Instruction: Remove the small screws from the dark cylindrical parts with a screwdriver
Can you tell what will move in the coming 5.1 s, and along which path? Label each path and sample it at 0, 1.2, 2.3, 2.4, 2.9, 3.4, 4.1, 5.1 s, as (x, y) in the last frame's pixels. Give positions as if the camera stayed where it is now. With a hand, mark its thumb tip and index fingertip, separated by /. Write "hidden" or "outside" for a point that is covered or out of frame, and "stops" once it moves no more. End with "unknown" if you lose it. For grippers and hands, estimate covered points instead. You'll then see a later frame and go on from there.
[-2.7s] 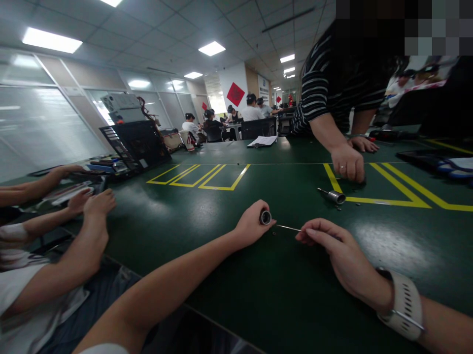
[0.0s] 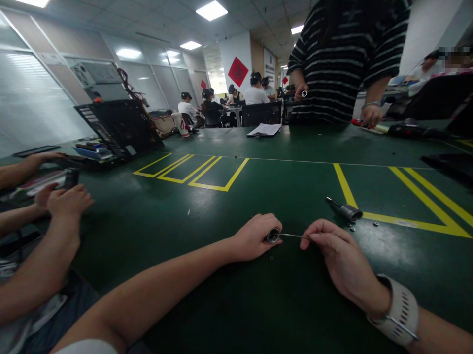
purple-handled screwdriver: (309, 238) (306, 239) (313, 242) (310, 240) (308, 235) (307, 233) (316, 238) (303, 245)
left hand: (281, 244)/(278, 238) (279, 241)/(277, 237) (280, 241)/(278, 237) (281, 241)/(279, 237) (280, 239)/(278, 236) (279, 240)/(277, 237) (277, 235)/(276, 232) (280, 236)/(281, 226)
right hand: (309, 234)/(309, 238) (308, 237)/(306, 240) (303, 231)/(304, 247) (303, 228)/(303, 244) (307, 224)/(304, 237) (309, 220)/(308, 234) (312, 224)/(314, 237) (297, 250)/(289, 245)

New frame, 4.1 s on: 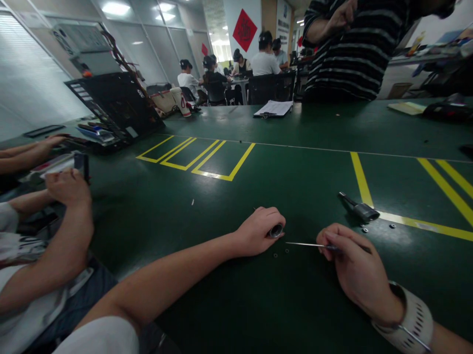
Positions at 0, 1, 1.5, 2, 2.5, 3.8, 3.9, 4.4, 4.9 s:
purple-handled screwdriver: (327, 247) (311, 255) (311, 240) (314, 236) (317, 235) (314, 234) (314, 234) (312, 233) (316, 237)
right hand: (323, 232)/(324, 246) (304, 259)/(297, 255) (312, 233)/(308, 245) (316, 227)/(312, 236) (317, 225)/(314, 234) (315, 225)/(313, 235) (316, 225)/(314, 235) (313, 227)/(310, 237) (318, 227)/(316, 238)

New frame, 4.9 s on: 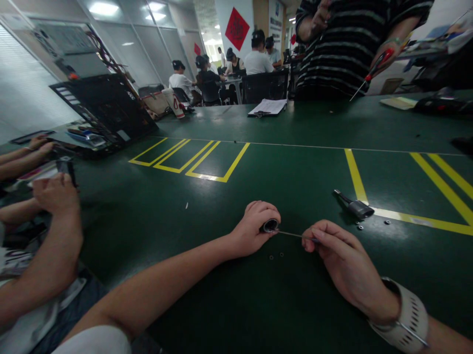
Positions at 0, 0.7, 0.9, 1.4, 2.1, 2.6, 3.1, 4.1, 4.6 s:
dark cylindrical metal part: (270, 225) (270, 225) (270, 224) (253, 217) (256, 226) (259, 226) (263, 221) (260, 211) (263, 209)
purple-handled screwdriver: (310, 239) (320, 244) (319, 247) (302, 241) (263, 214) (286, 190) (316, 224) (275, 213) (328, 289)
left hand: (276, 230)/(278, 226) (274, 229)/(278, 224) (276, 230)/(278, 224) (264, 212)/(261, 219) (268, 222)/(265, 228) (271, 223)/(268, 228) (274, 223)/(270, 221) (266, 216)/(267, 204) (275, 216)/(272, 198)
right hand: (312, 228)/(311, 239) (317, 230)/(319, 245) (314, 231)/(318, 248) (292, 244)/(283, 245) (264, 238)/(259, 232) (276, 193)/(277, 198) (301, 226)/(301, 228) (275, 224)/(267, 211) (319, 299)/(302, 279)

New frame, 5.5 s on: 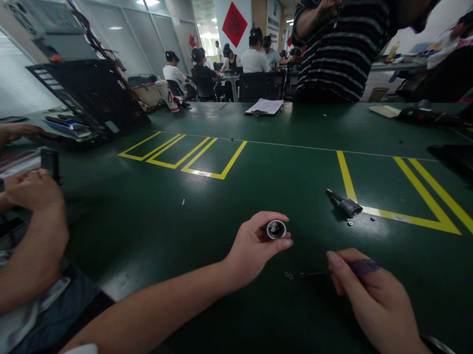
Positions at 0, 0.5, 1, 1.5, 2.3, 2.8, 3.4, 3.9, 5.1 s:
dark cylindrical metal part: (275, 230) (273, 229) (278, 235) (277, 238) (276, 234) (276, 234) (284, 239) (284, 243) (280, 243)
purple-handled screwdriver: (341, 269) (342, 283) (323, 287) (316, 291) (335, 265) (336, 305) (327, 298) (325, 300) (322, 297)
left hand: (292, 246)/(288, 222) (282, 241)/(284, 218) (282, 244)/(292, 227) (277, 241)/(290, 234) (278, 242)/(288, 225) (280, 245)/(281, 224) (286, 250)/(291, 230) (283, 247)/(291, 235) (279, 243)/(292, 235)
right hand: (328, 255)/(331, 278) (328, 276)/(327, 293) (316, 292)/(306, 285) (311, 295)/(300, 290) (333, 254)/(326, 267) (327, 304)/(323, 319) (320, 301)/(310, 297) (317, 295)/(309, 298) (316, 296)/(305, 294)

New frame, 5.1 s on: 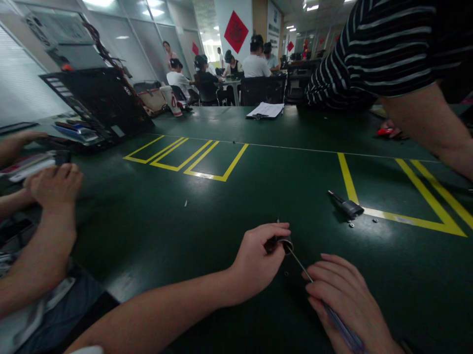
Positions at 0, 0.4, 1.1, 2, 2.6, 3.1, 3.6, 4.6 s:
dark cylindrical metal part: (282, 244) (280, 246) (282, 238) (283, 237) (283, 241) (283, 244) (277, 235) (273, 223)
purple-handled screwdriver: (322, 297) (318, 296) (335, 269) (322, 296) (322, 297) (315, 300) (321, 303) (318, 282)
left hand: (280, 243)/(293, 236) (279, 244)/(292, 237) (281, 245)/(290, 232) (286, 242)/(288, 223) (287, 245)/(290, 231) (284, 243)/(289, 233) (282, 237)/(286, 225) (279, 234)/(280, 222)
right hand: (317, 296)/(306, 294) (316, 295)/(307, 296) (329, 261)/(322, 271) (319, 298)/(309, 299) (317, 291)/(307, 294) (313, 296)/(303, 296) (318, 303)/(302, 297) (312, 291)/(295, 269)

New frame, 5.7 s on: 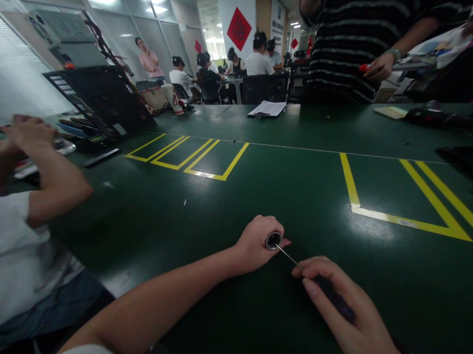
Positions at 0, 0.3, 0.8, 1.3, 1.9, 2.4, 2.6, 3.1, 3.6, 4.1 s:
dark cylindrical metal part: (273, 240) (273, 242) (274, 242) (276, 238) (272, 238) (273, 237) (273, 237) (267, 231) (272, 243) (268, 231)
purple-handled screwdriver: (314, 278) (318, 270) (317, 274) (321, 262) (318, 258) (322, 258) (325, 258) (329, 253) (331, 250) (312, 259)
left hand: (290, 245)/(279, 243) (292, 246)/(279, 246) (287, 243)/(279, 245) (290, 240)/(281, 240) (289, 241)/(278, 242) (289, 239)/(279, 239) (289, 239)/(279, 239) (280, 234)/(275, 231) (284, 251)/(283, 245) (279, 231)/(274, 231)
right hand: (311, 283)/(304, 282) (314, 268)/(305, 271) (309, 270)/(300, 273) (307, 255)/(304, 259) (308, 251)/(301, 255) (314, 247)/(308, 251) (318, 246)/(310, 251) (318, 239)/(315, 251) (321, 235)/(321, 247) (309, 260)/(297, 256)

